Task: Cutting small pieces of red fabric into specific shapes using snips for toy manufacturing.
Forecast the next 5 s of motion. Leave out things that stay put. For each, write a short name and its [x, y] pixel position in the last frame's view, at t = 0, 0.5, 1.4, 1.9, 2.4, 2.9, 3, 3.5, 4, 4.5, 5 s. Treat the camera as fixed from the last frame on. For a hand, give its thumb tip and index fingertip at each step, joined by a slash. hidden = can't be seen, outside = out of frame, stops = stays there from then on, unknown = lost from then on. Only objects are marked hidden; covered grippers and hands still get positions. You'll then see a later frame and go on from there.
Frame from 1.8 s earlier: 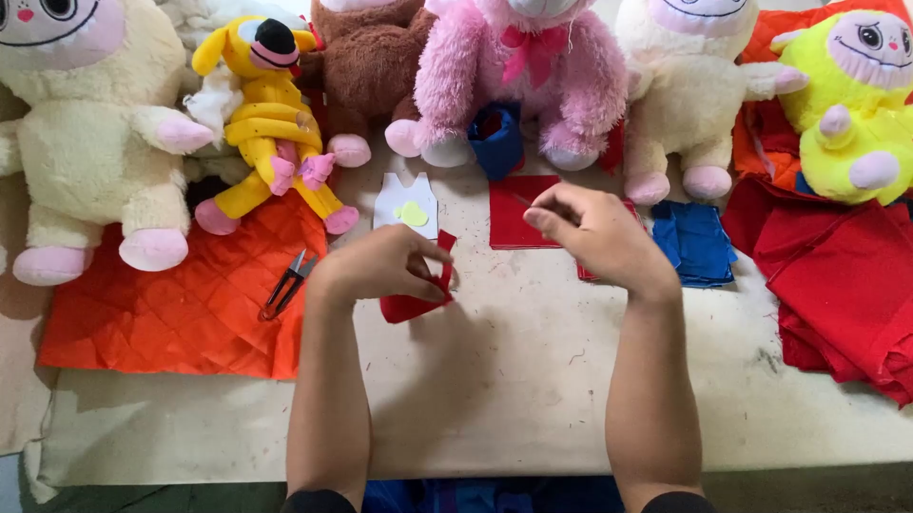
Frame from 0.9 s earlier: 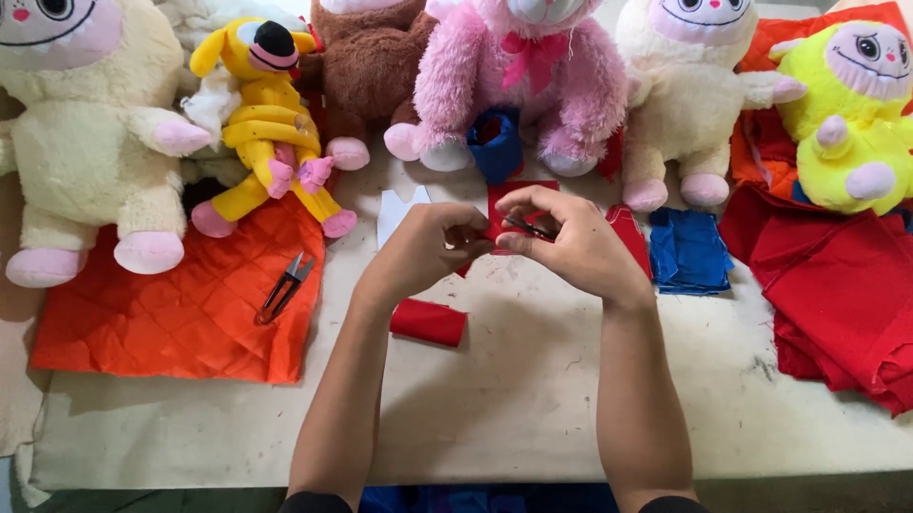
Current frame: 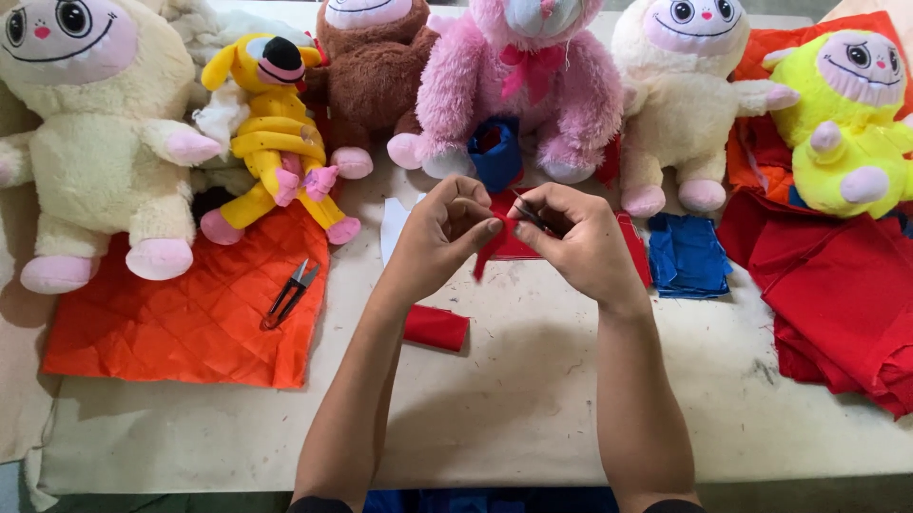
red-handled thread snips: [536, 218] [543, 211] [522, 230] [539, 219] [536, 232] [560, 190] [546, 201] [544, 200] [544, 196] [539, 192] [542, 189]
red fabric scrap strip: [494, 232] [501, 237] [494, 221] [489, 219] [500, 229] [490, 214] [498, 227] [506, 232] [505, 240] [500, 219] [499, 216]
left hand: [495, 228]/[489, 206] [504, 222]/[516, 199] [494, 244]/[500, 195] [491, 250]/[498, 190] [503, 259]/[513, 207] [499, 228]/[498, 204] [501, 232]/[502, 194] [509, 239]/[510, 177] [507, 232]/[512, 204] [500, 229]/[499, 202] [501, 233]/[506, 194]
right hand: [510, 225]/[508, 212] [516, 215]/[515, 207] [523, 218]/[535, 260] [548, 203]/[553, 251] [538, 213]/[551, 260] [538, 197]/[536, 211] [518, 214]/[522, 207] [520, 212]/[522, 195] [516, 215]/[519, 191] [518, 194]/[516, 188] [514, 191]/[513, 187]

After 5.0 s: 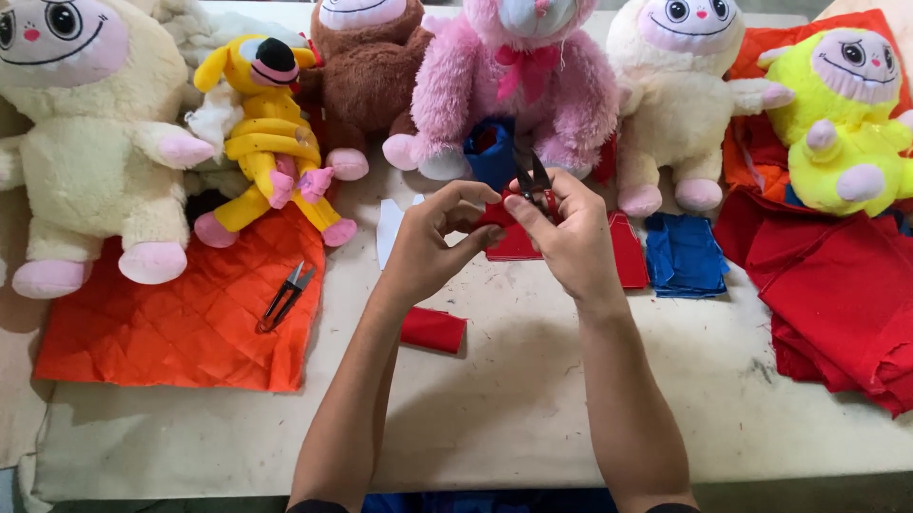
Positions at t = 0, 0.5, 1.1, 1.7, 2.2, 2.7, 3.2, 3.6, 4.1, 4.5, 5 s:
red-handled thread snips: [538, 190] [503, 217] [524, 213] [514, 102] [521, 134] [569, 178] [575, 174] [561, 181] [543, 190] [543, 203] [541, 186]
red fabric scrap strip: [495, 217] [471, 193] [497, 229] [491, 172] [487, 133] stops
red vest-shaped fabric piece: [432, 331] [432, 331] [432, 331] [432, 331] [431, 330] [437, 334] [445, 331] [486, 261] [482, 209] [494, 251] [490, 202]
left hand: [496, 234]/[501, 195] [474, 211]/[454, 188] [496, 254]/[497, 181] [458, 216]/[452, 159] [426, 305]/[428, 282] [453, 331]/[455, 299] [444, 296]/[442, 292] [483, 252]/[486, 254] [447, 183]/[427, 192] [481, 252]/[492, 214] [475, 197]/[489, 187]
right hand: [510, 192]/[509, 188] [508, 191]/[502, 244] [498, 235]/[510, 246] [502, 113]/[509, 113] [506, 133]/[512, 132] [536, 185]/[537, 178] [546, 176]/[543, 175] [525, 191]/[521, 184] [504, 209]/[513, 210] [507, 230]/[516, 230] [509, 187]/[520, 205]

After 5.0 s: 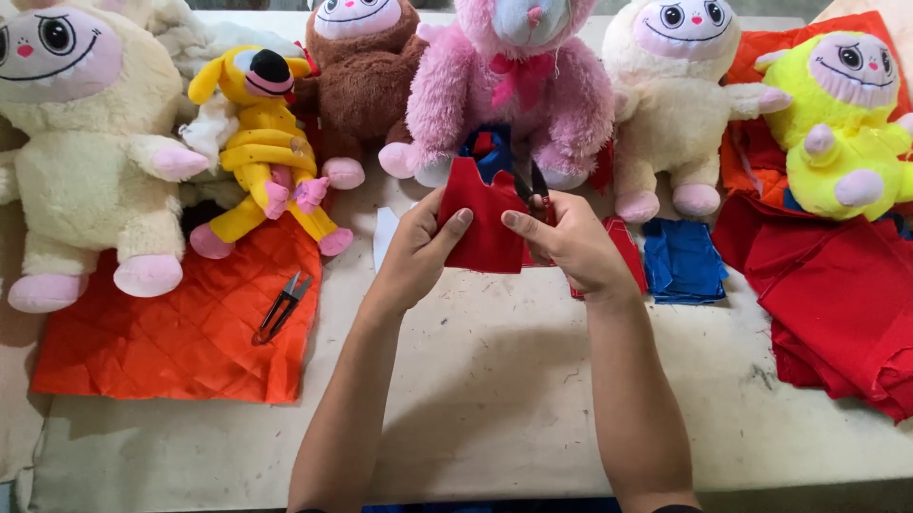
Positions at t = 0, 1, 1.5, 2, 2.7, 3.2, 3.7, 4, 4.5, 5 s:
red-handled thread snips: [536, 198] [537, 242] [656, 191] [660, 248] [664, 266] [624, 187] [620, 179] [615, 180] [606, 182] [602, 184]
red vest-shaped fabric piece: [482, 219] [512, 287] [575, 221] [602, 252] [584, 272] stops
left hand: [470, 209]/[485, 198] [520, 279]/[517, 198] [489, 239]/[487, 220] [491, 247]/[496, 226] [477, 264]/[476, 245] [507, 258]/[514, 253] [508, 256]/[515, 252] [503, 246]/[504, 244] [508, 249]/[516, 240] [514, 254]/[518, 255]
right hand: [504, 200]/[515, 218] [517, 266]/[522, 265] [620, 209]/[632, 203] [640, 257]/[655, 258] [640, 269]/[681, 268] [589, 179]/[596, 185] [588, 173]/[592, 180] [586, 175]/[590, 182] [576, 179]/[585, 186] [574, 184]/[583, 190]

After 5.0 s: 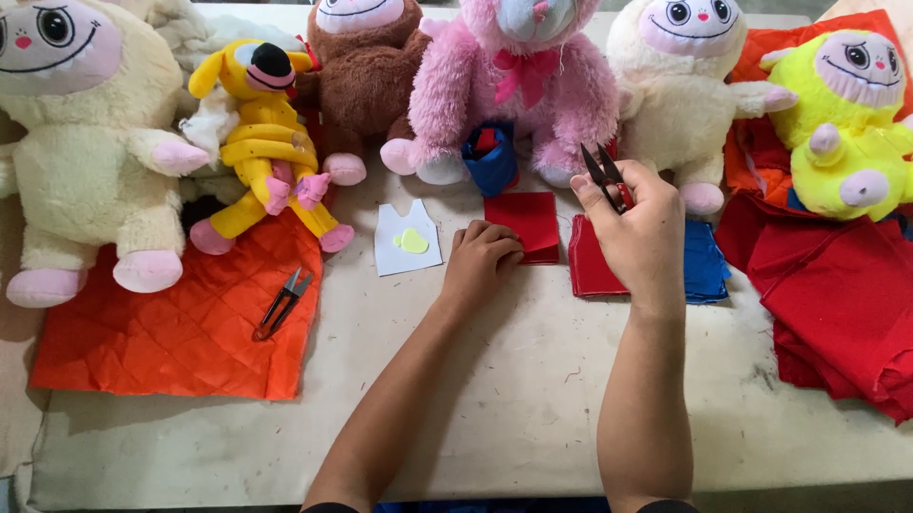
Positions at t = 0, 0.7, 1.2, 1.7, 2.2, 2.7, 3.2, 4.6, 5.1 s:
red-handled thread snips: [609, 181] [574, 201] [572, 183] [573, 182] [585, 184] [561, 203] [511, 254] [472, 282] [473, 282]
red fabric square: [522, 225] [513, 256] [506, 218] [504, 206] [501, 224] [485, 206] [488, 320] [474, 324] [474, 324]
white vest-shaped paper template: [407, 238] [407, 238] [407, 238] [407, 238] [407, 238] [407, 238] [407, 238] [417, 230] [401, 216]
yellow tailor's chalk: [412, 241] [412, 241] [412, 241] [412, 241] [412, 241] [412, 241] [412, 241] [388, 208] [377, 202]
left hand: [517, 251]/[522, 252] [494, 204]/[511, 205] [487, 210]/[487, 200] [487, 207]/[494, 199] [470, 226]/[480, 224] [466, 195]/[471, 186] [412, 207]/[419, 189] [448, 246]/[399, 215] [405, 235]/[398, 237]
right hand: [580, 180]/[590, 186] [539, 223]/[536, 209] [529, 191]/[539, 188] [521, 189]/[531, 189] [545, 200]/[537, 191] [523, 224]/[526, 211] [499, 275]/[501, 277] [473, 283]/[469, 270] [473, 281]/[470, 271]

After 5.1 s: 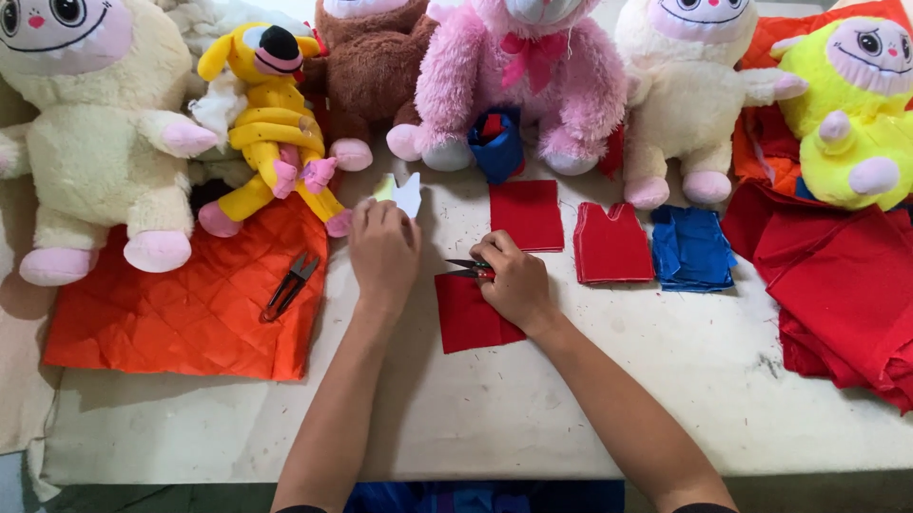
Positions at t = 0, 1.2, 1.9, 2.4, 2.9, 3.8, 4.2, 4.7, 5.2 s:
red-handled thread snips: [476, 269] [568, 231] [547, 230] [482, 260] [549, 234] [547, 237] [471, 268] [465, 283] [477, 267]
red fabric square: [476, 311] [486, 314] [450, 270] [421, 280] [460, 271] [439, 276] [415, 270] stops
white vest-shaped paper template: [405, 198] [530, 199] [495, 224] [452, 268] [500, 214] [498, 222] [433, 270] stops
left hand: [409, 221]/[402, 223] [488, 300]/[476, 290] [433, 226]/[437, 216] [435, 256]/[429, 230] [456, 246]/[448, 236] [437, 292]/[380, 255] [411, 266]/[398, 238] [417, 290]/[419, 257] [419, 295]/[422, 259]
right hand: [476, 267]/[474, 258] [549, 218]/[544, 241] [520, 227]/[527, 253] [476, 263]/[480, 249] [531, 221]/[535, 226] [530, 223]/[533, 229] [460, 264]/[465, 256] [464, 285]/[460, 264] [465, 282]/[455, 253]

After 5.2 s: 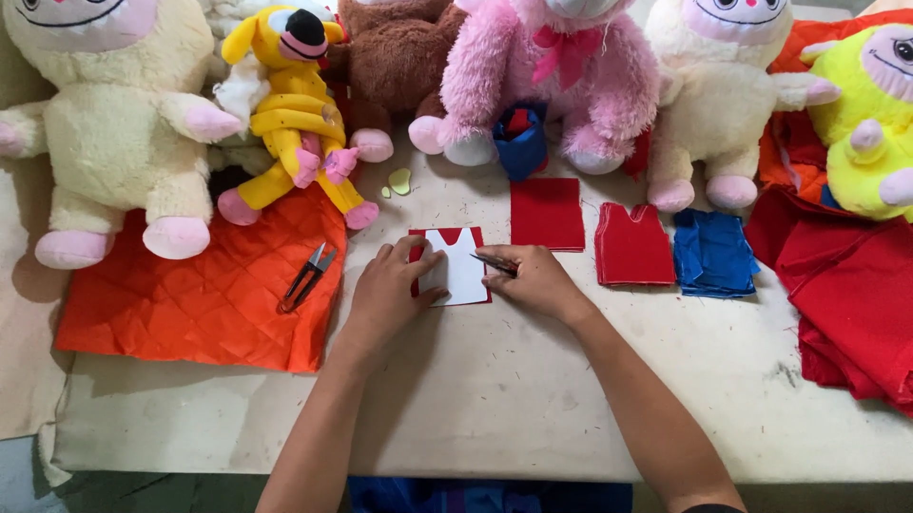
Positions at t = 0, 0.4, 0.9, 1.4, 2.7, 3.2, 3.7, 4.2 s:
right hand: [485, 279]/[475, 249] [490, 267]/[482, 256] [488, 277]/[480, 247] [489, 278]/[481, 249] [483, 277]/[488, 271] [485, 283]/[476, 250] stops

